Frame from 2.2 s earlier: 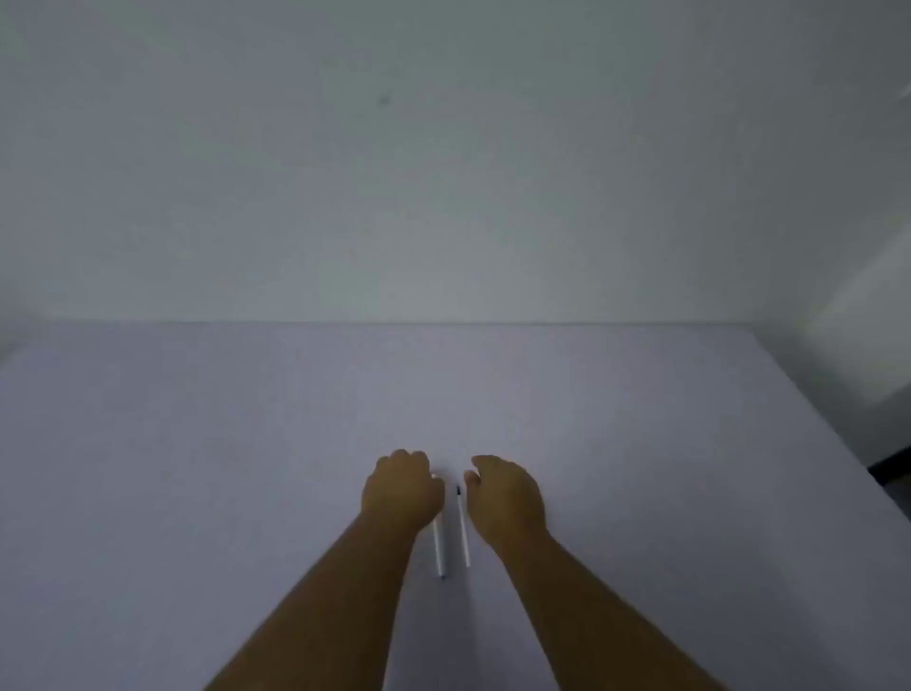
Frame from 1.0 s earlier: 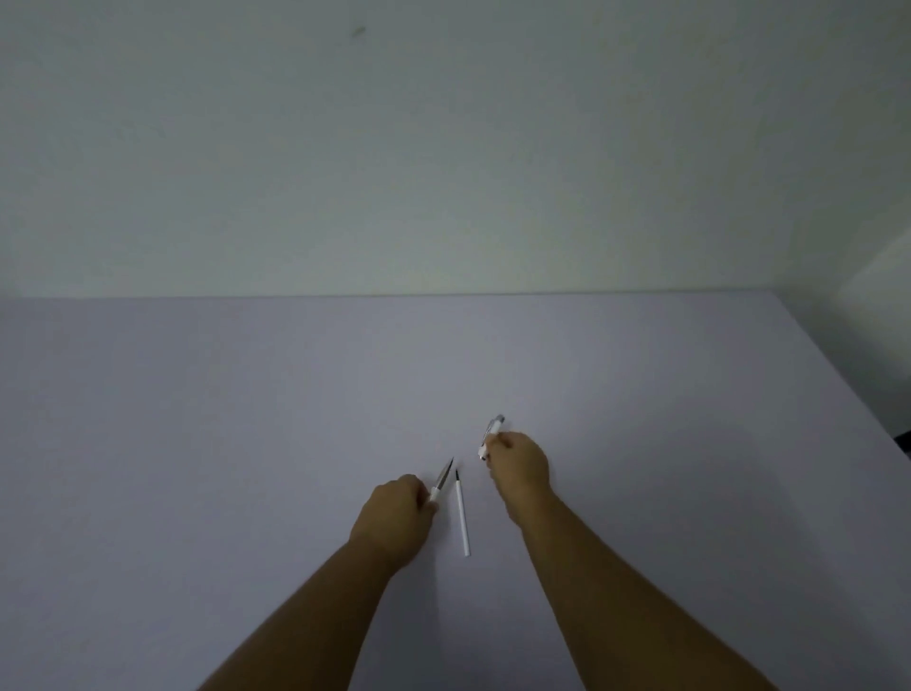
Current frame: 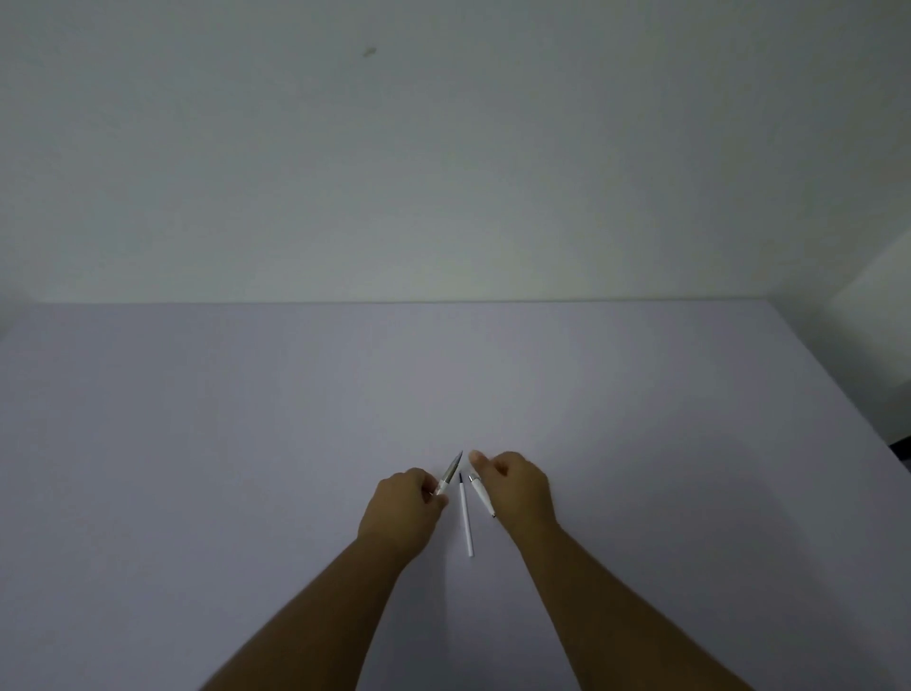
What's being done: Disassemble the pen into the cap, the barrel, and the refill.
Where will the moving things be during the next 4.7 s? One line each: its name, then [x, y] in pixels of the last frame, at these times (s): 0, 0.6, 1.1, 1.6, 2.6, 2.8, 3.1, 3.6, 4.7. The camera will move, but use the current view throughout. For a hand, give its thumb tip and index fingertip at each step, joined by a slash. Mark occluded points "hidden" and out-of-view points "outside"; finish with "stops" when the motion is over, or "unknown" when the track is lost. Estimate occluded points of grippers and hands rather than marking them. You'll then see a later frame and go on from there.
white pen barrel: [438, 492] [450, 489] [447, 494] [443, 497] [428, 502] [426, 503] [426, 505] [429, 497] [422, 513]
silver pen tip section: [451, 469] [463, 474] [461, 480] [458, 482] [445, 484] [443, 484] [443, 484] [460, 457] [510, 513]
left hand: [441, 486]/[435, 484] [450, 480]/[448, 480] [450, 483]/[443, 485] [446, 485]/[438, 482] [432, 485]/[425, 483] [429, 487]/[422, 486] [428, 490]/[421, 486] [436, 486]/[431, 474] [429, 507]/[432, 499]
right hand: [473, 454]/[487, 478] [469, 455]/[462, 458] [456, 459]/[463, 478] [455, 458]/[453, 467] [445, 456]/[450, 471] [448, 461]/[446, 466] [442, 460]/[442, 466] [460, 452]/[449, 435] [512, 514]/[511, 514]

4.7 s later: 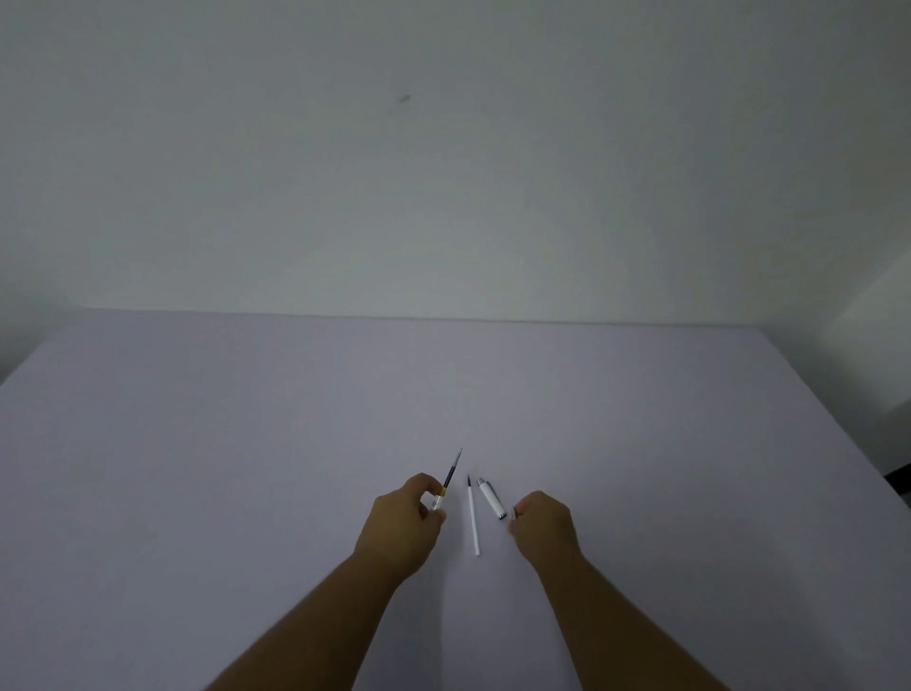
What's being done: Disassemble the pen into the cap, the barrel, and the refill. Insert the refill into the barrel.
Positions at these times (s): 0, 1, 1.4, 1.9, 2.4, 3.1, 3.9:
white pen barrel: [436, 506] [460, 509] [468, 506] [450, 521] [449, 517] [425, 517] [449, 523]
white refill with black tip: [473, 516] [473, 516] [473, 516] [473, 516] [473, 516] [464, 497] [478, 478]
clear refill with dark ink: [446, 483] [473, 484] [515, 456] [527, 526] [516, 530] hidden hidden
left hand: [440, 503]/[443, 495] [465, 504]/[466, 493] [474, 502]/[471, 486] [454, 520]/[448, 517] [454, 519]/[449, 522] [432, 515]/[424, 516] [457, 522]/[449, 526]
right hand: [516, 517]/[515, 519] [511, 477]/[506, 483] [523, 443]/[521, 445] [519, 508]/[535, 517] [523, 502]/[524, 518] [477, 507]/[469, 496] [479, 479]/[474, 484]

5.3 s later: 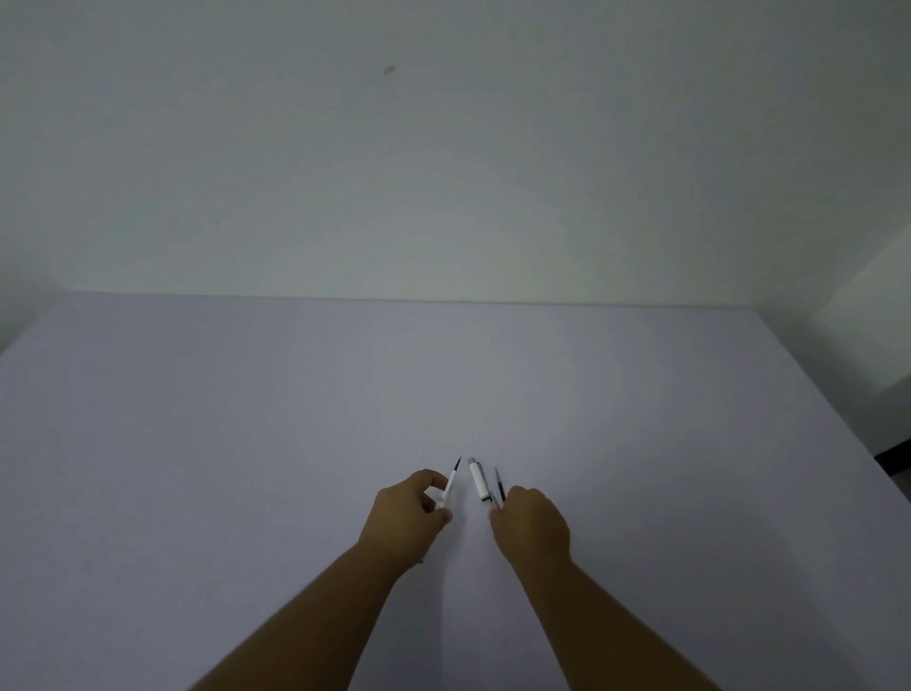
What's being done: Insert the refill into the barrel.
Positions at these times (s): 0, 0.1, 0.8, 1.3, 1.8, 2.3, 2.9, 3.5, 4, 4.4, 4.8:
white pen barrel: [441, 506] [440, 505] [447, 503] [448, 497] [443, 483] stops
silver pen tip section: [495, 506] [493, 507] [487, 439] [464, 461] [456, 454] [457, 461] [460, 469] [456, 462] stops
left hand: [449, 503]/[449, 483] [450, 503]/[450, 481] [455, 503]/[456, 478] [458, 493]/[450, 470] [449, 481]/[438, 472] [448, 484]/[435, 477] [451, 492]/[443, 490] [448, 485]/[439, 480] stops
right hand: [496, 501]/[508, 505] [497, 507]/[506, 510] [483, 438]/[482, 442] [459, 463]/[459, 463] [446, 457]/[448, 461] [436, 457]/[448, 468] [434, 449]/[467, 476] [438, 450]/[450, 466] [445, 445]/[445, 453] [444, 453]/[447, 465] [438, 453]/[455, 474]

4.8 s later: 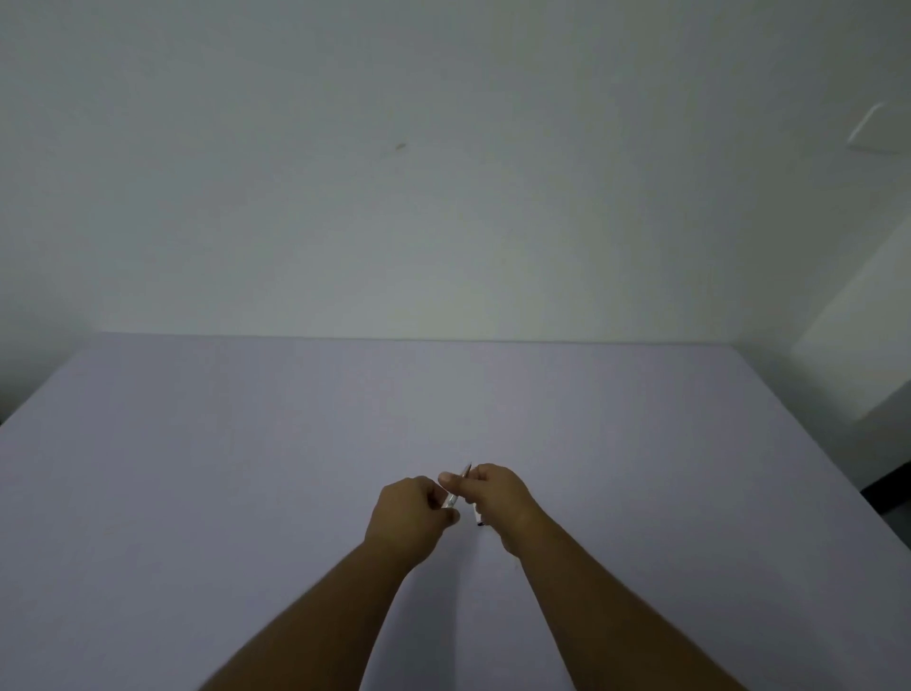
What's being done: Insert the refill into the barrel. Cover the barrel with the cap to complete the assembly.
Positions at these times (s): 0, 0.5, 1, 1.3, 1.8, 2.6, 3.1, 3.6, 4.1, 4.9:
white pen barrel: [448, 504] [445, 503] [448, 507] [442, 518] [427, 538] [432, 543] [442, 546] [434, 548] [439, 549] [447, 540]
white pen cap with clip: [478, 516] [478, 516] [478, 516] [478, 516] [473, 494] [472, 448] [455, 478] [447, 485] [446, 497] [448, 494]
silver pen tip section: [461, 480] [457, 480] [462, 480] [455, 484] [440, 487] [449, 492] hidden hidden hidden hidden
clear refill with dark ink: [505, 527] [505, 527] [505, 527] [505, 527] [505, 527] [505, 527] hidden hidden hidden [475, 520]
left hand: [454, 502]/[442, 501] [452, 505]/[443, 504] [459, 506]/[449, 504] [456, 510]/[447, 509] [445, 513]/[432, 515] [454, 522]/[442, 521] [459, 521]/[450, 525] [449, 519]/[442, 525] [454, 522]/[444, 524] [459, 516]/[446, 521]
right hand: [441, 473]/[457, 492] [447, 473]/[449, 483] [447, 475]/[453, 491] [450, 470]/[449, 485] [468, 494]/[481, 491] [471, 456]/[466, 452] [458, 488]/[446, 484] [451, 498]/[439, 500] [498, 481]/[497, 491] [472, 499]/[477, 509]

